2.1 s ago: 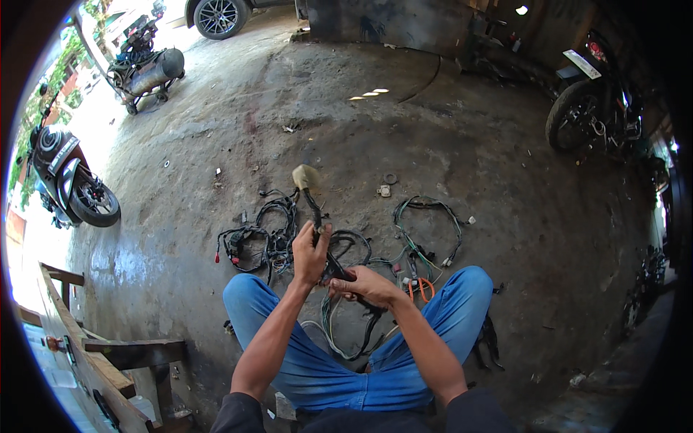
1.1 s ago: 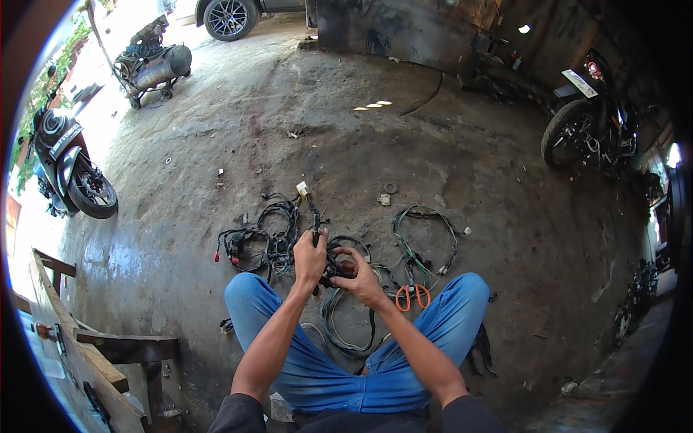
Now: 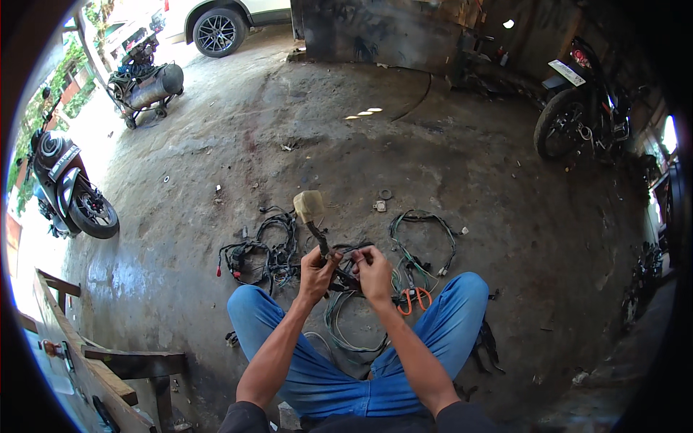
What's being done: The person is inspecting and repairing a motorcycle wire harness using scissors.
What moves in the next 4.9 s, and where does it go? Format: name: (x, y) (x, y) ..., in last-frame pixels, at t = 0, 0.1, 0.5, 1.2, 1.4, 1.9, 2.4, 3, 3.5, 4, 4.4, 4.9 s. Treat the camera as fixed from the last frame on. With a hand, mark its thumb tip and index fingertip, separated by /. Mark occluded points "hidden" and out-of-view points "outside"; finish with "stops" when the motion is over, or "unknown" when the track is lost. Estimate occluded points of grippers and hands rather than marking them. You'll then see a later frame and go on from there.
strip of black tape: (349, 257) (346, 259) (360, 257) hidden hidden hidden hidden (358, 272) (360, 276) hidden hidden hidden
left hand: (337, 252)/(333, 260) (338, 254)/(334, 262) (329, 246)/(329, 258) (328, 244)/(327, 261) (328, 241)/(325, 258) (342, 248)/(333, 265) (344, 249)/(335, 261) (350, 254)/(341, 260) (331, 247)/(329, 262) (342, 251)/(338, 264) (339, 251)/(334, 263) (347, 255)/(338, 262)
right hand: (350, 254)/(353, 259) (349, 255)/(352, 261) (368, 262)/(373, 257) (332, 293)/(331, 278) (329, 300)/(332, 276) (337, 290)/(346, 276) (345, 291)/(350, 280) (356, 273)/(357, 271) (359, 282)/(355, 275) (343, 287)/(352, 269) (337, 298)/(339, 280) (341, 287)/(347, 277)

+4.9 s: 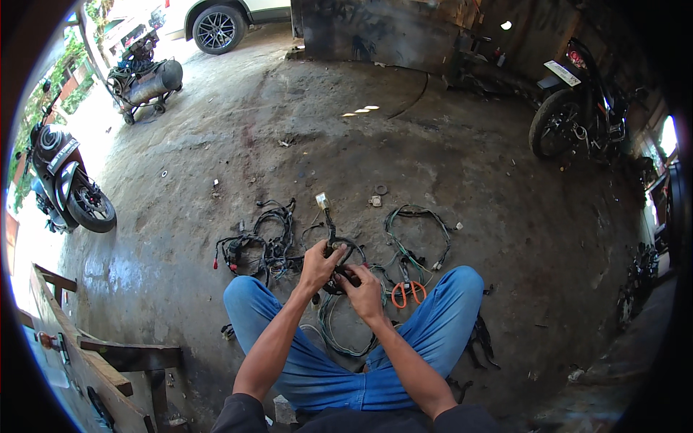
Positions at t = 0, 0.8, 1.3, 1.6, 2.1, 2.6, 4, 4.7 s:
strip of black tape: hidden hidden hidden (347, 286) hidden hidden (361, 268) (348, 301)
right hand: (337, 278)/(344, 268) (345, 272)/(343, 282) (351, 283)/(354, 287) (354, 279)/(350, 274) (335, 277)/(328, 276) (335, 302)/(336, 301) (392, 261)/(390, 272) (362, 292)/(355, 293)

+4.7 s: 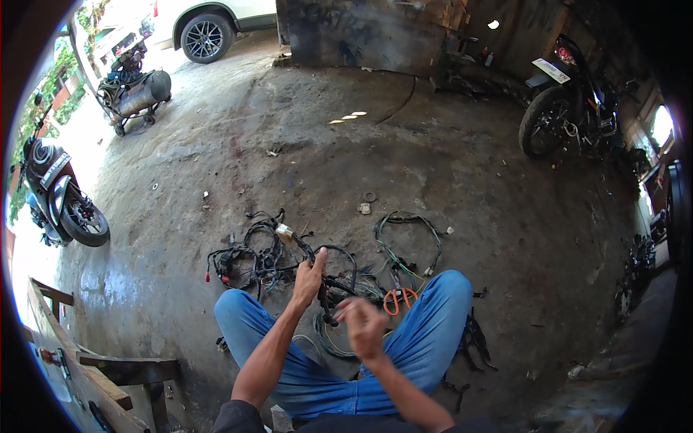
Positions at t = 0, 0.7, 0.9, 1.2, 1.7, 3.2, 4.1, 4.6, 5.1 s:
black wire harness with white connector: (327, 284) (330, 283) (331, 280) (328, 281) (327, 285) (324, 276) (318, 300) (307, 266) (301, 257)
strip of black tape: (338, 311) hidden hidden hidden (333, 308) (483, 359) (473, 356) hidden hidden
left hand: (322, 251)/(322, 273) (327, 258)/(318, 272) (329, 258)/(319, 266) (324, 253)/(316, 263) (321, 254)/(314, 264) (309, 240)/(298, 226) (327, 312)/(330, 318) (300, 254)/(307, 261) (298, 245)/(305, 251)
right hand: (351, 302)/(345, 303) (334, 283)/(336, 276) (338, 282)/(340, 277) (339, 294)/(337, 287) (337, 311)/(335, 307) (475, 357)/(476, 361) (466, 358)/(472, 352) (498, 289)/(507, 273) (390, 296)/(411, 287)

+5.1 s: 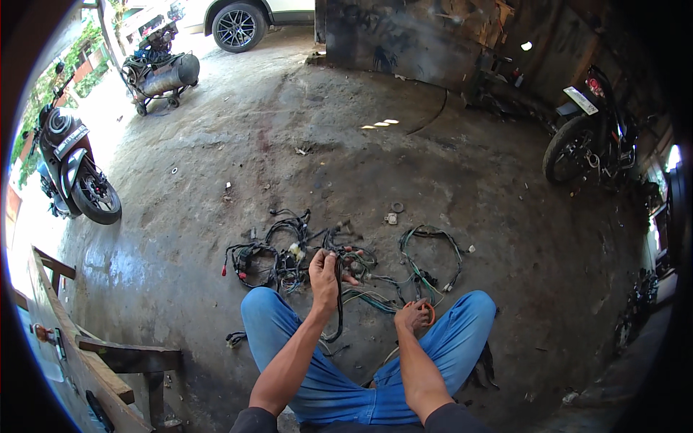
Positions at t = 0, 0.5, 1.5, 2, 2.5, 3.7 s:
black wire harness with white connector: (336, 263) (350, 268) (368, 282) (366, 278) (368, 276) (374, 283)
orange-handled scissors: (421, 305) (408, 305) (385, 339) (384, 333) (388, 333) (478, 267)
left hand: (335, 251)/(341, 257) (348, 262)/(349, 255) (367, 277)/(377, 281) (365, 271)/(374, 278) (368, 268)/(371, 282) (375, 260)/(382, 280)
right hand: (409, 309)/(430, 302) (407, 292)/(406, 299) (388, 332)/(368, 335) (384, 326)/(365, 331) (371, 331)/(386, 318) (464, 260)/(458, 254)

